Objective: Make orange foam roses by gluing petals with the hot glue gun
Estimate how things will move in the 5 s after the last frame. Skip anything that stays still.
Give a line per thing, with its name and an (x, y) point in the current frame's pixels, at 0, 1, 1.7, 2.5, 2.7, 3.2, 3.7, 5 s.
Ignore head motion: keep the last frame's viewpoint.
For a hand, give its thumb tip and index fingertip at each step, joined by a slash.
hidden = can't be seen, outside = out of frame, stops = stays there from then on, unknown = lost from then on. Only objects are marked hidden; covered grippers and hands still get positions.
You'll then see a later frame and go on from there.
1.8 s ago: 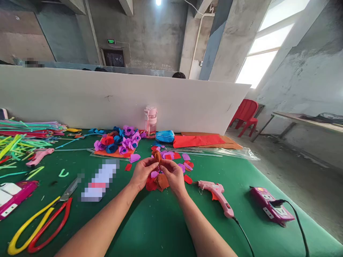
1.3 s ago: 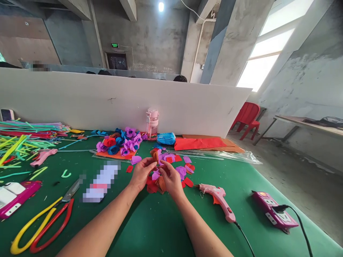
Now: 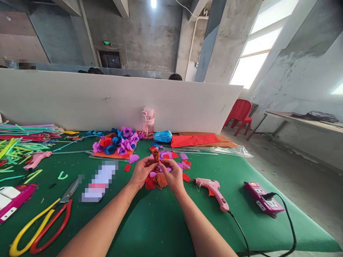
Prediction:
pink hot glue gun: (214, 189) (214, 189) (217, 189) (182, 176) (180, 174) stops
right hand: (161, 164)/(160, 162) (179, 161)/(177, 158) (214, 190)/(223, 198) (181, 188)/(180, 184) (179, 186)/(178, 181) (178, 183)/(177, 176) (178, 184)/(177, 175) (177, 185)/(177, 184)

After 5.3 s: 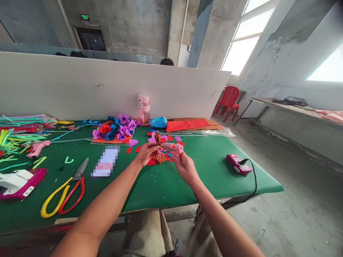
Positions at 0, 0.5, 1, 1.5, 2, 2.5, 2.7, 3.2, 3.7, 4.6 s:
pink hot glue gun: (174, 148) (175, 148) (175, 148) (178, 148) (179, 148) (176, 149) (176, 149) (175, 148) (175, 148) (205, 152)
right hand: (173, 156)/(174, 158) (174, 157)/(173, 156) (174, 157)/(175, 159) (177, 156)/(176, 155) (177, 157)/(176, 157) (175, 157)/(176, 161) (174, 157)/(176, 161) (173, 157)/(176, 161) (173, 157)/(177, 162) (202, 153)/(203, 159)

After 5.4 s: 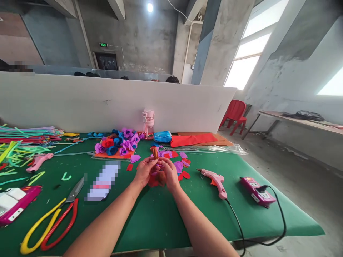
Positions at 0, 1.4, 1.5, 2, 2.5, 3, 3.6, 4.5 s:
left hand: (158, 160)/(157, 159) (164, 163)/(162, 161) stops

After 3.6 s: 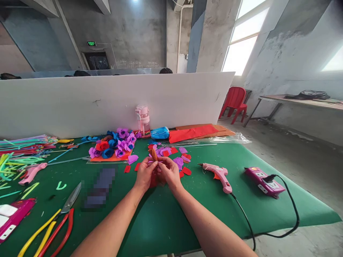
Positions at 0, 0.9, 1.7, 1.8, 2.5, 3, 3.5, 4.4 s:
orange foam rose: (154, 155) (156, 154) (166, 149) (164, 151) outside outside outside (142, 247)
left hand: (159, 162)/(156, 160) (159, 162)/(159, 160) (161, 162)/(159, 156) (158, 161)/(157, 156) outside outside outside outside/(155, 243)
right hand: (159, 163)/(157, 160) (160, 158)/(157, 156) (162, 158)/(161, 157) (160, 159)/(160, 160) outside outside outside (185, 241)/(180, 234)

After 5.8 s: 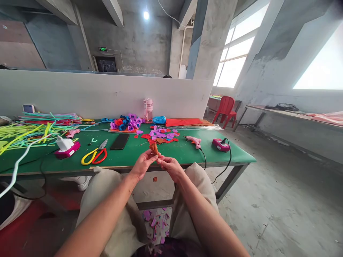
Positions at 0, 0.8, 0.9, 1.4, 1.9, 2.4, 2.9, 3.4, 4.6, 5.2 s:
orange foam rose: (154, 148) (145, 144) (147, 146) (157, 155) (161, 158) (161, 157) (161, 156) (162, 158) (162, 156) (163, 155)
left hand: (159, 155)/(160, 154) (150, 148)/(149, 148) (153, 151)/(152, 150) (159, 157)/(160, 155) (159, 156)/(162, 155) (158, 157)/(158, 153) (157, 156)/(158, 155) (158, 158)/(160, 156) (160, 158)/(159, 158) (161, 158)/(159, 158)
right hand: (158, 160)/(157, 162) (151, 178)/(153, 180) (152, 178)/(153, 178) (171, 150)/(167, 157) (165, 155)/(163, 153) (166, 156)/(163, 157) (167, 156)/(162, 154) (167, 154)/(165, 158) stops

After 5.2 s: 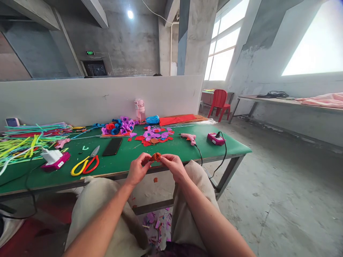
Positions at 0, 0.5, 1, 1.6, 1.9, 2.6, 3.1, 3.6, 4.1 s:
orange foam rose: (156, 157) (154, 157) (152, 155) (150, 154) (155, 155) (145, 159) (151, 161) stops
left hand: (154, 161)/(152, 160) (152, 161)/(149, 159) (152, 160)/(149, 159) (148, 158)/(145, 161) (152, 161)/(150, 161) (145, 158)/(148, 154) (146, 158)/(149, 156) (148, 159)/(152, 158) (149, 160)/(152, 158)
right hand: (159, 156)/(157, 158) (159, 156)/(157, 163) (158, 156)/(157, 156) (146, 165)/(153, 155) (153, 160)/(154, 157) (156, 157)/(155, 159) stops

